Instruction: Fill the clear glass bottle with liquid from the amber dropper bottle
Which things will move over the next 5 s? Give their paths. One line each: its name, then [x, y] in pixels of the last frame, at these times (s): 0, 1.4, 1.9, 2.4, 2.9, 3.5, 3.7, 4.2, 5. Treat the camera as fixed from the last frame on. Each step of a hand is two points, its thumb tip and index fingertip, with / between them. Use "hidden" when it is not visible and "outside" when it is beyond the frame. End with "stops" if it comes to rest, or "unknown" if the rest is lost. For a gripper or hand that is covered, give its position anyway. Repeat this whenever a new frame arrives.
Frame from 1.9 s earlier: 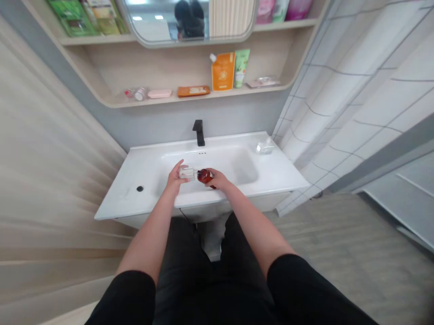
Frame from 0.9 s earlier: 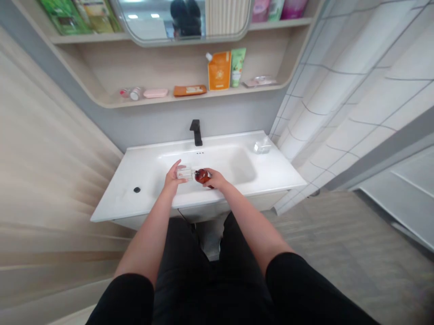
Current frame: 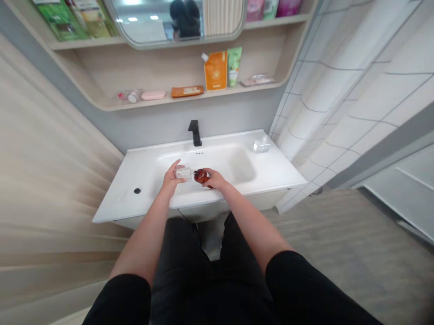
clear square glass bottle: [184, 173] [184, 170] [184, 169] [184, 168] [184, 166] [185, 164] [185, 164] [186, 161] [188, 159]
left hand: [187, 180]/[181, 161] [187, 176]/[182, 156] [187, 175]/[183, 154] [187, 175]/[185, 153] [187, 174]/[186, 152] [187, 172]/[188, 150] [188, 172]/[188, 149] [189, 171]/[189, 148] [190, 169]/[194, 146]

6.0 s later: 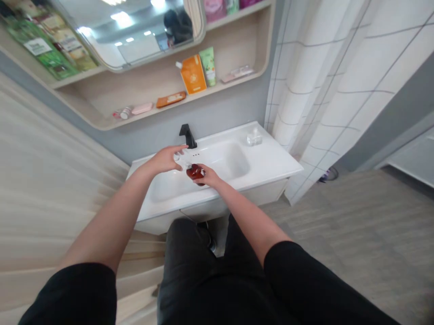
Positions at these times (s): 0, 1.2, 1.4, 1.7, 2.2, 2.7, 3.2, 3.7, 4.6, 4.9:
clear square glass bottle: [182, 159] [186, 158] [186, 158] [184, 160] [172, 175] [174, 179] [174, 179] [177, 179] [191, 183] [191, 183]
amber bottle: [195, 173] [196, 173] [197, 173] [197, 173] [195, 174] [212, 158] [257, 152] stops
white pump cap: [129, 204] [129, 204] [129, 204] [129, 204] [129, 204] [129, 204] [129, 204] [129, 204] [122, 202] [122, 194]
left hand: [183, 169]/[188, 147] [183, 168]/[193, 147] [183, 167]/[193, 146] [183, 168]/[189, 146] [177, 179]/[166, 172] [179, 183]/[171, 176] [181, 184]/[172, 178] [183, 185]/[177, 175] [132, 203]/[125, 201] [126, 191]/[124, 191]
right hand: [193, 182]/[193, 166] [193, 181]/[194, 165] [193, 181]/[194, 165] [193, 181]/[194, 165] [194, 180]/[196, 165] [211, 159]/[218, 148] [251, 154]/[262, 144] [223, 168]/[227, 159] [186, 190]/[190, 178] [186, 191]/[189, 178]

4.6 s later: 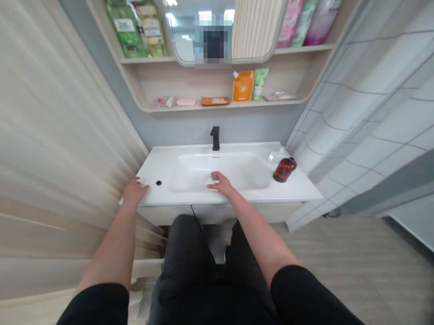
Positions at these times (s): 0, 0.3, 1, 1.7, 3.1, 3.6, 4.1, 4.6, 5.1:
clear square glass bottle: [212, 181] [211, 182] [212, 181] [213, 180] [212, 179] [212, 178] [212, 179] [212, 178] [196, 176]
white pump cap: [139, 181] [143, 174] [203, 168] [206, 176] [206, 175] [206, 175] [206, 175] [207, 176] [190, 170]
left hand: [148, 186]/[142, 181] [150, 172]/[146, 171] [206, 172]/[207, 168] [211, 176]/[210, 171] [210, 178]/[206, 167] [209, 177]/[206, 167] [211, 177]/[205, 170] [213, 180]/[208, 170] [196, 171]/[191, 169]

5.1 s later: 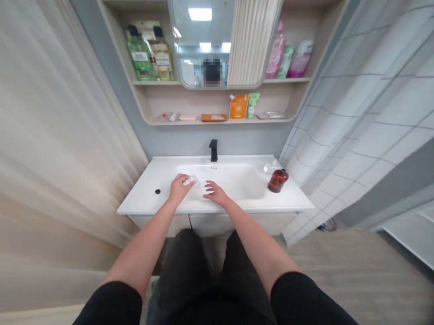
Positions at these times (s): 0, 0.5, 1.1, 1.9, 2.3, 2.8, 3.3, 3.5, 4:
clear square glass bottle: [194, 186] [149, 182] stops
clear square glass bottle: [269, 168] [269, 168] [269, 168] [269, 168] [267, 162] [228, 182] [206, 187] [209, 191] [210, 194]
white pump cap: [189, 181] [145, 176] stops
left hand: [194, 181]/[190, 179] [153, 175]/[146, 176] [209, 198]/[206, 200] [209, 197]/[205, 203] [209, 197]/[204, 203] [214, 203]/[213, 189] [212, 192]/[205, 184] [214, 196]/[209, 185] [213, 195]/[212, 188]
right hand: [203, 198]/[205, 184] [206, 193]/[206, 189] [209, 192]/[208, 189] [276, 165]/[271, 163] [274, 162]/[270, 161] [234, 182]/[231, 180] [211, 186]/[212, 170] [211, 199]/[212, 181] [210, 202]/[213, 189]

